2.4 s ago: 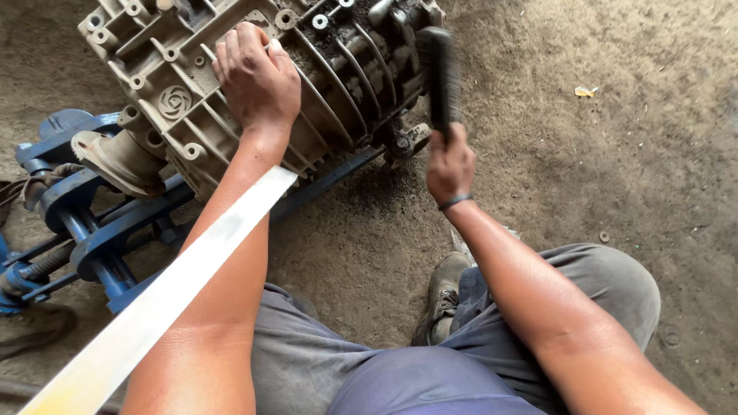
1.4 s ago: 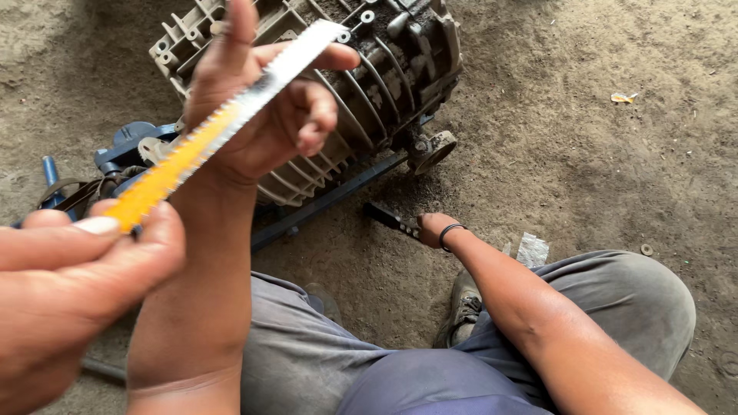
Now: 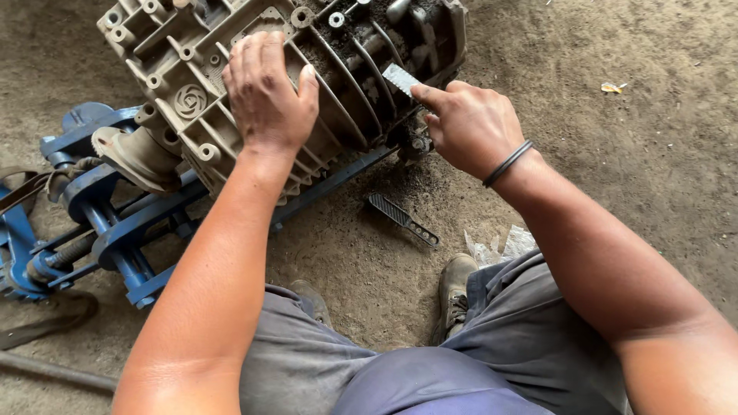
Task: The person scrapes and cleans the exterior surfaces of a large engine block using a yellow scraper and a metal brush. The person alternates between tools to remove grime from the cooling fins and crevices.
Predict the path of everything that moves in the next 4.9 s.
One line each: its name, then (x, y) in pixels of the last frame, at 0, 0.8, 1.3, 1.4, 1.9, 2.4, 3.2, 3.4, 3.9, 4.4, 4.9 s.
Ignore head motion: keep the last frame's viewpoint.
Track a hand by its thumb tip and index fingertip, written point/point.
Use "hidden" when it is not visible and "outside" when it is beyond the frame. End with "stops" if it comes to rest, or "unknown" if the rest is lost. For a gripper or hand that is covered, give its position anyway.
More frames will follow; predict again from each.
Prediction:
yellow and silver saw-blade scraper: (417, 92) (413, 98) (394, 90) (394, 82) (503, 91) (408, 90) (405, 78) (399, 80) (413, 128) (430, 134) (493, 74)
left hand: (303, 64)/(275, 33) (327, 59)/(281, 52) (312, 58)/(276, 52) (309, 56)/(275, 47) (305, 55)/(275, 43) (306, 61)/(275, 49) (306, 51)/(277, 48) (307, 49)/(277, 50) (306, 58)/(276, 53) stops
right hand: (424, 115)/(415, 90) (423, 109)/(411, 88) (404, 118)/(396, 77) (406, 112)/(400, 69) (520, 46)/(508, 43) (429, 116)/(419, 85) (439, 88)/(417, 84) (425, 94)/(414, 88) (393, 125)/(398, 79) (418, 104)/(424, 91) (499, 74)/(496, 49)

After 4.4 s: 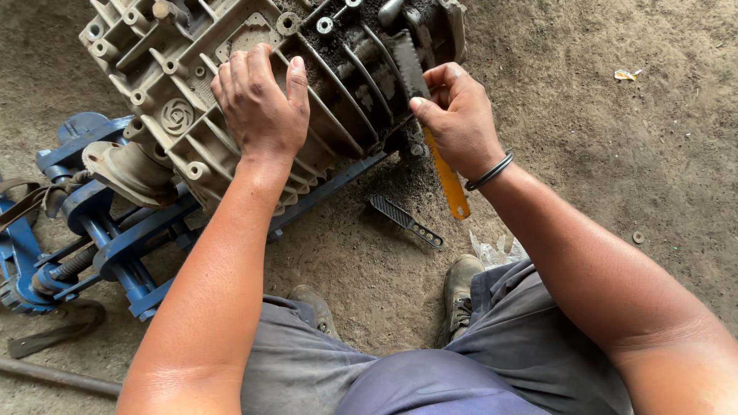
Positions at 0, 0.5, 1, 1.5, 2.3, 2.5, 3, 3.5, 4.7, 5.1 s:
yellow and silver saw-blade scraper: (430, 129) (495, 64) (423, 111) (445, 124) (402, 72) (407, 98) (428, 120) (422, 134) (389, 83) (396, 74)
right hand: (415, 101)/(421, 87) (500, 65)/(496, 38) (425, 120)/(422, 90) (418, 91)/(396, 99) (432, 97)/(425, 91) (417, 98)/(416, 87) (416, 99)/(407, 73) (404, 99)/(396, 88) (413, 96)/(404, 83) (414, 89)/(406, 81)

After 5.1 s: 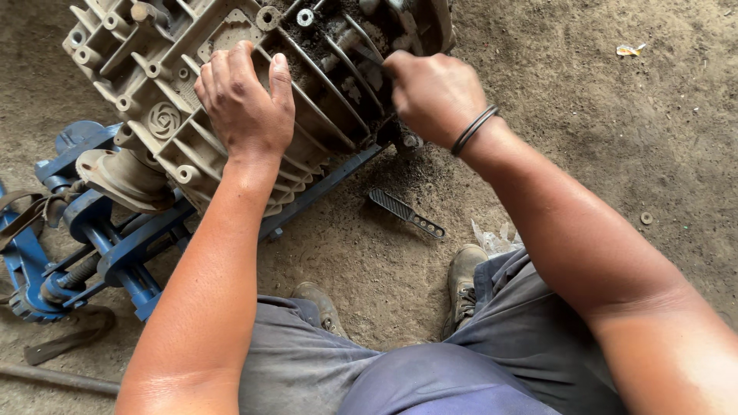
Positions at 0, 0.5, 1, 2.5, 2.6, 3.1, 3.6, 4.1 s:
yellow and silver saw-blade scraper: (383, 67) (383, 84) (377, 79) (384, 64) (383, 63) (378, 65) (405, 116) (410, 112)
right hand: (401, 81)/(394, 73) (386, 88)/(389, 91) (389, 83)/(386, 80) (394, 74)/(401, 82) (400, 76)/(402, 81) (388, 85)/(389, 87) (372, 88)/(378, 98) (373, 74)/(381, 94)

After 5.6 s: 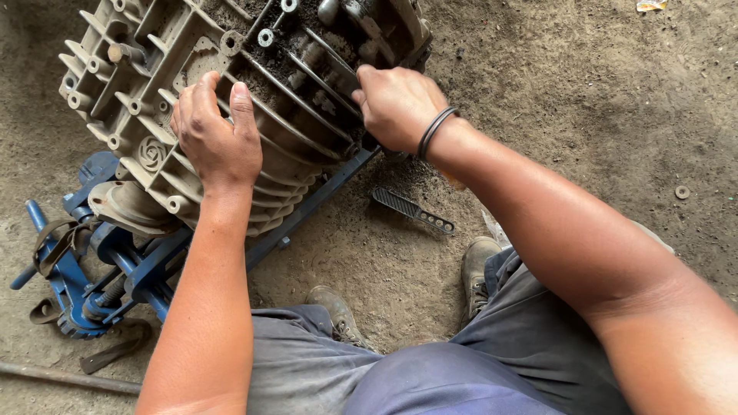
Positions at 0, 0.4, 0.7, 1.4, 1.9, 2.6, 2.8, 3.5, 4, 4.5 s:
yellow and silver saw-blade scraper: (355, 83) (389, 132) (394, 123) (387, 128) (388, 120) (355, 87) (384, 131) (391, 121) (383, 113) (391, 125)
right hand: (352, 95)/(370, 100) (339, 98)/(357, 116) (339, 96)/(360, 111) (345, 101)/(365, 108) (348, 99)/(367, 109) (334, 92)/(370, 103) (337, 94)/(362, 121) (338, 91)/(365, 106) (338, 89)/(358, 102) (335, 100)/(354, 112)

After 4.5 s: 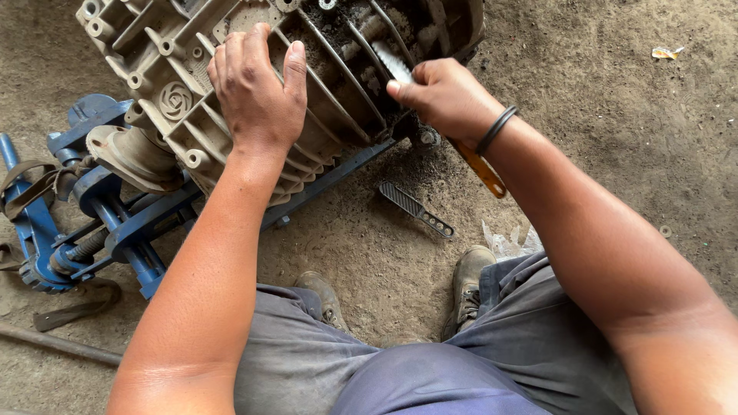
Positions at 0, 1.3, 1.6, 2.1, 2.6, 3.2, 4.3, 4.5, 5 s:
yellow and silver saw-blade scraper: (438, 118) (450, 108) (439, 102) (508, 75) (412, 109) (441, 52) (425, 12) (422, 15) (444, 21)
left hand: (300, 44)/(266, 29) (295, 46)/(264, 31) (298, 46)/(264, 29) (298, 48)/(267, 30) (400, 117)/(394, 125) (401, 104)/(380, 77) (316, 63)/(279, 33) stops
right hand: (389, 82)/(402, 98) (429, 92)/(429, 107) (436, 104)/(445, 102) (472, 73)/(475, 79) (423, 97)/(425, 97) (445, 19)/(453, 21) (393, 24)/(410, 28) (385, 32)/(407, 40) (415, 28)/(424, 37)

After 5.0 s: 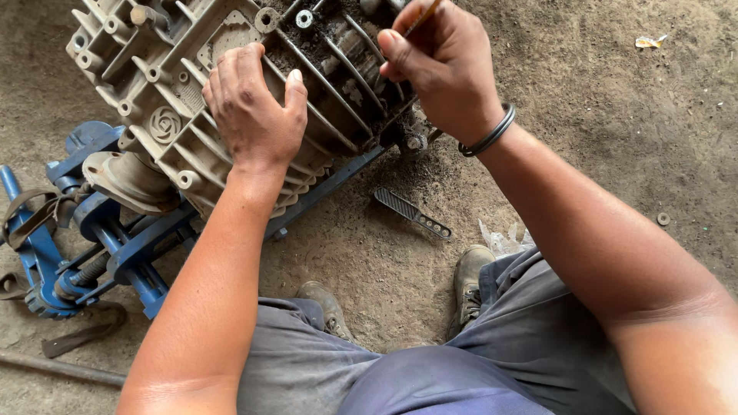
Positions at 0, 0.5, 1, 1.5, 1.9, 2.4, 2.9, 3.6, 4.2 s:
yellow and silver saw-blade scraper: (413, 29) (437, 47) (437, 47) (443, 56) (442, 59) (439, 72) (438, 66) (450, 54) (455, 60)
right hand: (384, 37)/(395, 45) (396, 57)/(404, 67) (397, 59)/(405, 66) (396, 69)/(403, 75) (402, 69)/(407, 73) (397, 77)/(401, 81) (400, 74)/(403, 81) (414, 64)/(413, 73) (424, 60)/(419, 68)

